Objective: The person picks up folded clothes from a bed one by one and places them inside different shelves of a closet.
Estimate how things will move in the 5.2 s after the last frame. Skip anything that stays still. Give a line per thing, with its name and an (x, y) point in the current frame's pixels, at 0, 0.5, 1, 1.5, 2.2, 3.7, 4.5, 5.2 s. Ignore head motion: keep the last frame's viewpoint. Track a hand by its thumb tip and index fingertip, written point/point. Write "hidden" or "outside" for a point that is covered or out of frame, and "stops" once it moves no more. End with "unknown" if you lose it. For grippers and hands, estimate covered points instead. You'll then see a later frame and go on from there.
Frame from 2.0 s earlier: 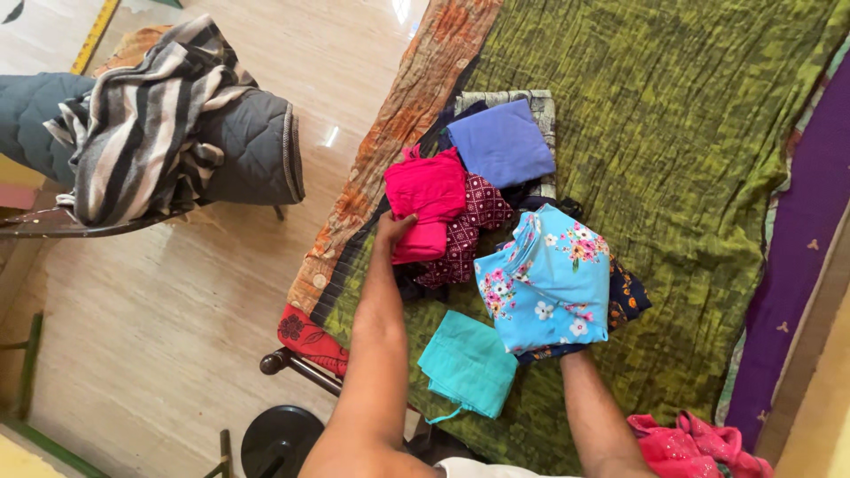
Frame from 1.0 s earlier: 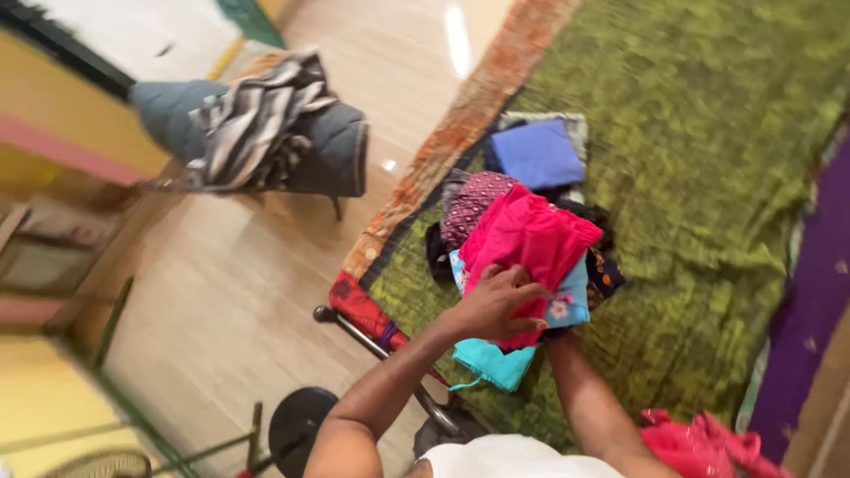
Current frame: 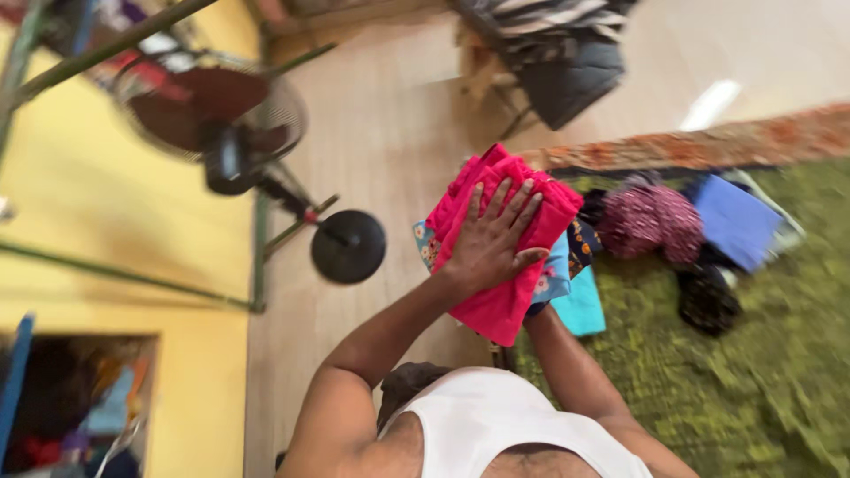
folded bright pink garment: (502, 239) (296, 317) outside outside outside hidden hidden hidden
stack of light blue floral and navy printed clothes: (558, 266) (365, 326) (254, 427) outside outside hidden outside hidden
left hand: (548, 253)/(536, 193) (342, 352)/(304, 312) outside outside outside outside outside unknown
right hand: (549, 246)/(539, 190) (351, 339)/(318, 298) (216, 456)/(186, 454) outside outside unknown

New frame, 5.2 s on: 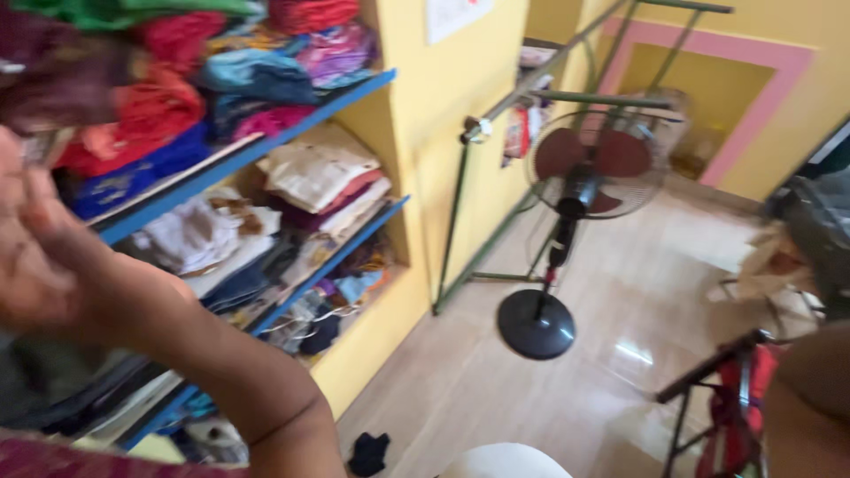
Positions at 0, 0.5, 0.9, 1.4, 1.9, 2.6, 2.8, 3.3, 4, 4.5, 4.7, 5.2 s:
left hand: (51, 218)/outside (695, 433)/(697, 393) (712, 391)/(712, 383) (802, 439)/(799, 443) outside outside outside outside outside outside outside outside
right hand: (769, 274)/(813, 150) outside outside outside outside outside outside outside outside outside outside outside

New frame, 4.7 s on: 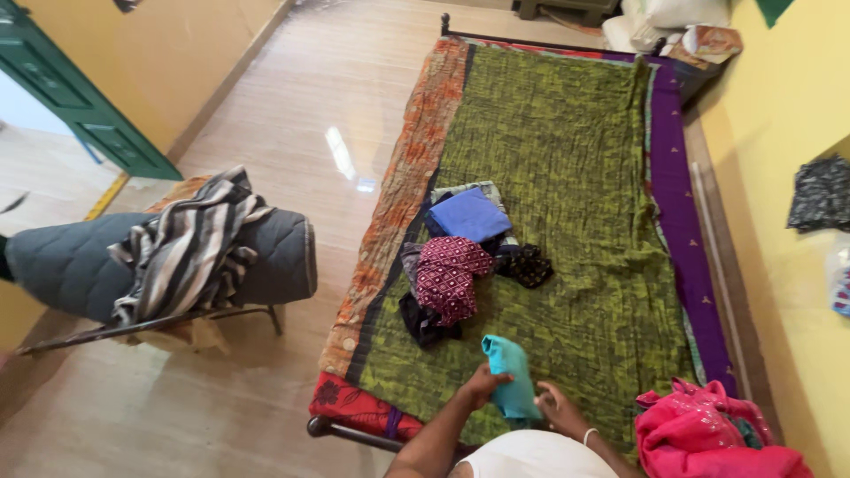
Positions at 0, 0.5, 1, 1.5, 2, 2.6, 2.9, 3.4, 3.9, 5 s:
folded turquoise garment: (510, 377) (551, 394) (579, 464) outside outside outside outside outside hidden hidden
left hand: (519, 374)/(521, 367) (584, 468)/(585, 432) outside outside outside outside outside unknown
right hand: (526, 394)/(529, 376) (566, 406)/(534, 390) (577, 470)/(542, 451) outside outside outside outside outside unknown

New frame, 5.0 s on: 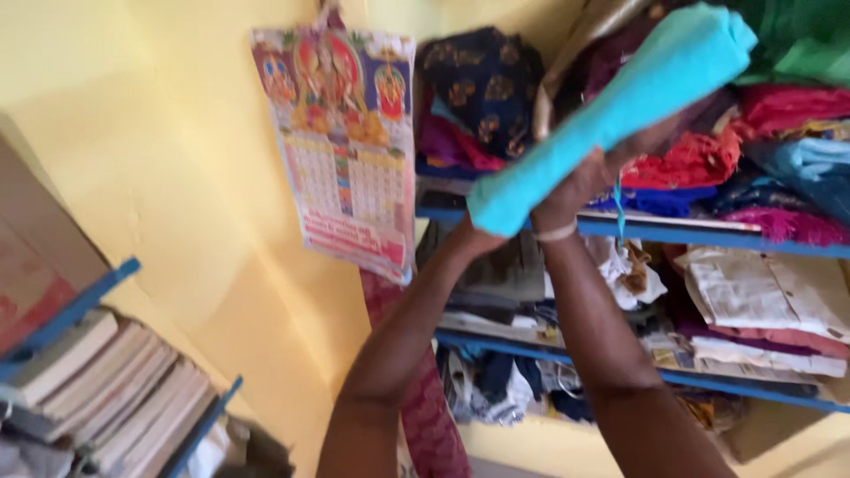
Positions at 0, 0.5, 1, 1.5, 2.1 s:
folded turquoise garment: (611, 117) (477, 48) (484, 58) (493, 71) (504, 44)
left hand: (529, 180)/(529, 159) (500, 146)/(493, 107) (498, 162)/(501, 142) (499, 170)/(499, 159) (525, 167)/(531, 145)
right hand: (575, 125)/(594, 102) (480, 50)/(488, 47) unknown

